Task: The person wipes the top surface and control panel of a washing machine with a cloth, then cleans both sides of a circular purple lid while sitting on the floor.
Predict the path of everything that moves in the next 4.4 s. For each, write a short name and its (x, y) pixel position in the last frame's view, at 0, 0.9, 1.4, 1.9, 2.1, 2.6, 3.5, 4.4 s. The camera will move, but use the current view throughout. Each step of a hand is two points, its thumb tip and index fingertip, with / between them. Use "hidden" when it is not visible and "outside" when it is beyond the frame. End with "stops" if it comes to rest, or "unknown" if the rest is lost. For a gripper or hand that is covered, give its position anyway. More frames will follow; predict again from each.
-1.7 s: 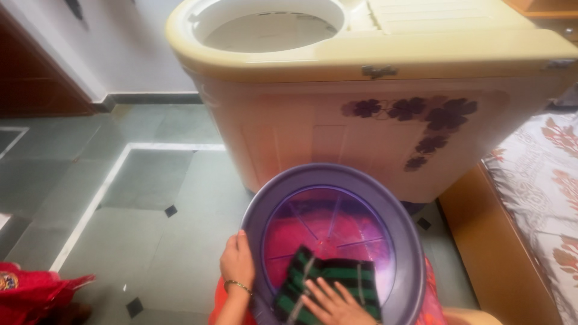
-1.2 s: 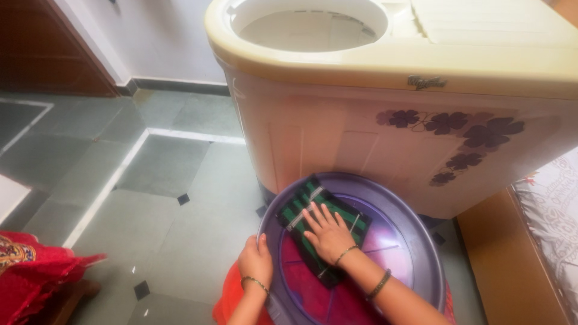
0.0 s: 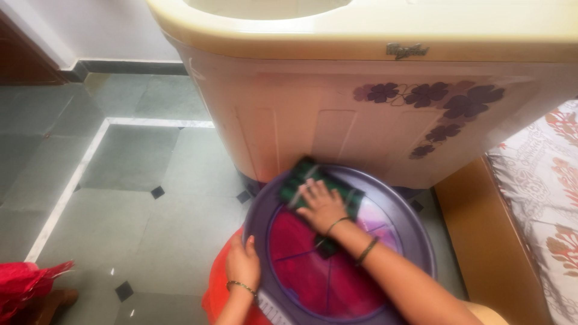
green and black striped cloth: (321, 200) (371, 247) (306, 236) (300, 221) (328, 196) (407, 271) (379, 299) (363, 282)
left hand: (250, 238)/(243, 235) (254, 238)/(247, 243) (255, 238)/(247, 242) (255, 237)/(249, 245) (256, 238)/(247, 242) (255, 235)/(248, 238) stops
right hand: (300, 212)/(302, 187) (355, 255)/(350, 258) (315, 231)/(306, 208) (277, 238)/(272, 212) (303, 206)/(303, 182) (408, 288)/(383, 259) outside (355, 306)/(352, 306)

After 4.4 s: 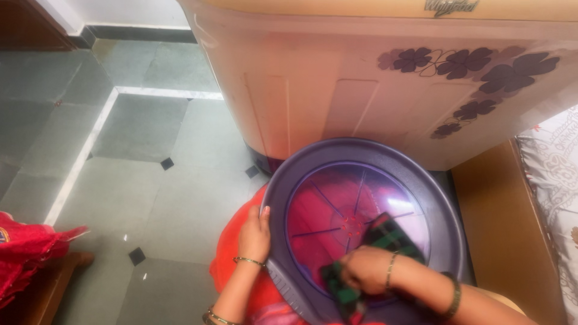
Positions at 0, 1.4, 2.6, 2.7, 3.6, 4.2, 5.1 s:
green and black striped cloth: (375, 264) (395, 253) stops
right hand: (365, 286)/(361, 286) (289, 232)/(294, 233) (293, 248)/(298, 246) (289, 240)/(296, 239) (288, 224)/(293, 228) (290, 239)/(297, 239) (301, 265)/(307, 261)

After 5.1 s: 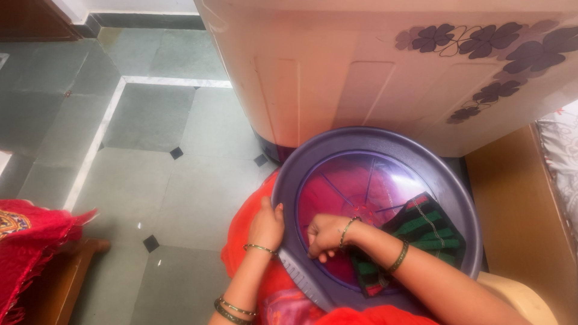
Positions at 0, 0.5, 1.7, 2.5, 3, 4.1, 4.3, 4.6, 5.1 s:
green and black striped cloth: (409, 243) (409, 243) (396, 249) (353, 240) (372, 248) (434, 198) (454, 274) (368, 292) (410, 202)
right hand: (312, 256)/(318, 252) (333, 276)/(341, 274) (358, 291)/(360, 288) (295, 224)/(299, 222) (334, 288)/(330, 290) (411, 194)/(419, 165) (439, 260)/(455, 238) (363, 318)/(350, 284) (392, 204)/(393, 176)

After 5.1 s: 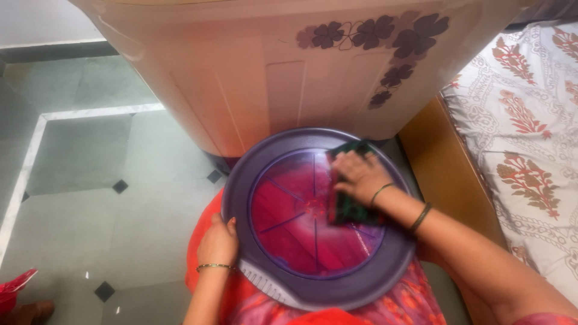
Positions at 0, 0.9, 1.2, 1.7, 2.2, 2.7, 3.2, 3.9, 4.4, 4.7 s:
round purple lid: (315, 209) (304, 213) (305, 212) (307, 212) (307, 210) (301, 212) (302, 213) (299, 219) (297, 219) (302, 217)
green and black striped cloth: (355, 185) (318, 166) (329, 191) (327, 192) (339, 228) (336, 238) (331, 238) (332, 243) stops
left hand: (233, 219)/(221, 221) (228, 235)/(210, 238) (228, 234)/(210, 237) (230, 236)/(212, 238) (229, 239)/(207, 224) (268, 195)/(280, 168) (310, 186)/(298, 159) (304, 200)/(298, 185) (305, 214)/(300, 200) (309, 186)/(298, 166)
right hand: (335, 189)/(333, 164) (287, 167)/(290, 141) (294, 190)/(300, 168) (299, 186)/(299, 168) (301, 213)/(312, 218) (303, 230)/(320, 238) (301, 228)/(317, 240) (301, 228)/(314, 238) (308, 228)/(313, 235) (300, 227)/(314, 235)

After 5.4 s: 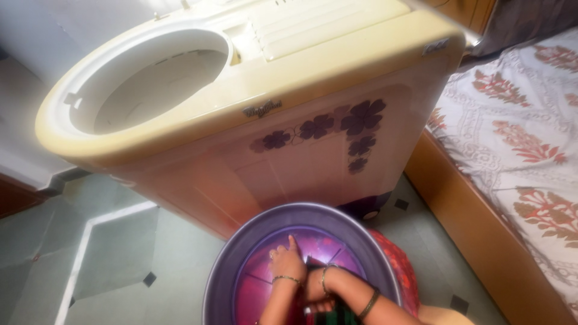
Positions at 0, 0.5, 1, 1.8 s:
round purple lid: (298, 285) (300, 282) (311, 282) (312, 283)
green and black striped cloth: (331, 305) (341, 279) (331, 279) (330, 230)
left hand: (297, 259)/(290, 236) (246, 304)/(232, 270) (242, 319)/(217, 296) outside/(223, 311)
right hand: (300, 305)/(316, 313) (304, 297)/(317, 303) (314, 247)/(326, 238) (309, 265)/(312, 259)

